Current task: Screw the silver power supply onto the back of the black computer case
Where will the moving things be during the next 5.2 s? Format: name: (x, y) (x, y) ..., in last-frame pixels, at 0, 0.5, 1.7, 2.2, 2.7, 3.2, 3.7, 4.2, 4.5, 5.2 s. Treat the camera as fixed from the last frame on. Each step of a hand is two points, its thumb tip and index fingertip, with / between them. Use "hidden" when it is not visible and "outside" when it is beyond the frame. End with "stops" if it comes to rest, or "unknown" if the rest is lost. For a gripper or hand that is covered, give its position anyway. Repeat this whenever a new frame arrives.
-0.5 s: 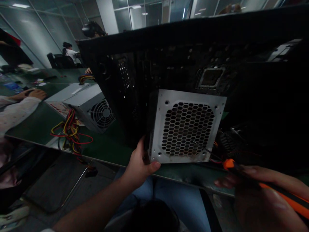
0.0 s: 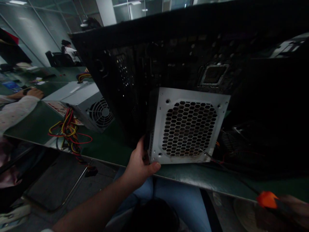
orange and black screwdriver: (244, 183) (237, 187) (219, 187) (216, 187) (213, 187) (210, 187) (207, 184) (206, 184) (208, 186) (209, 187)

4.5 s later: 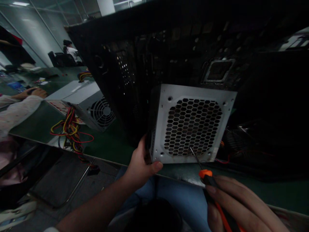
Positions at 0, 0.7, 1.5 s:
silver power supply with honeycomb grille: (191, 124) (191, 124) (184, 123)
left hand: (163, 162)/(152, 133) (163, 162)/(152, 133) (136, 163)/(132, 155)

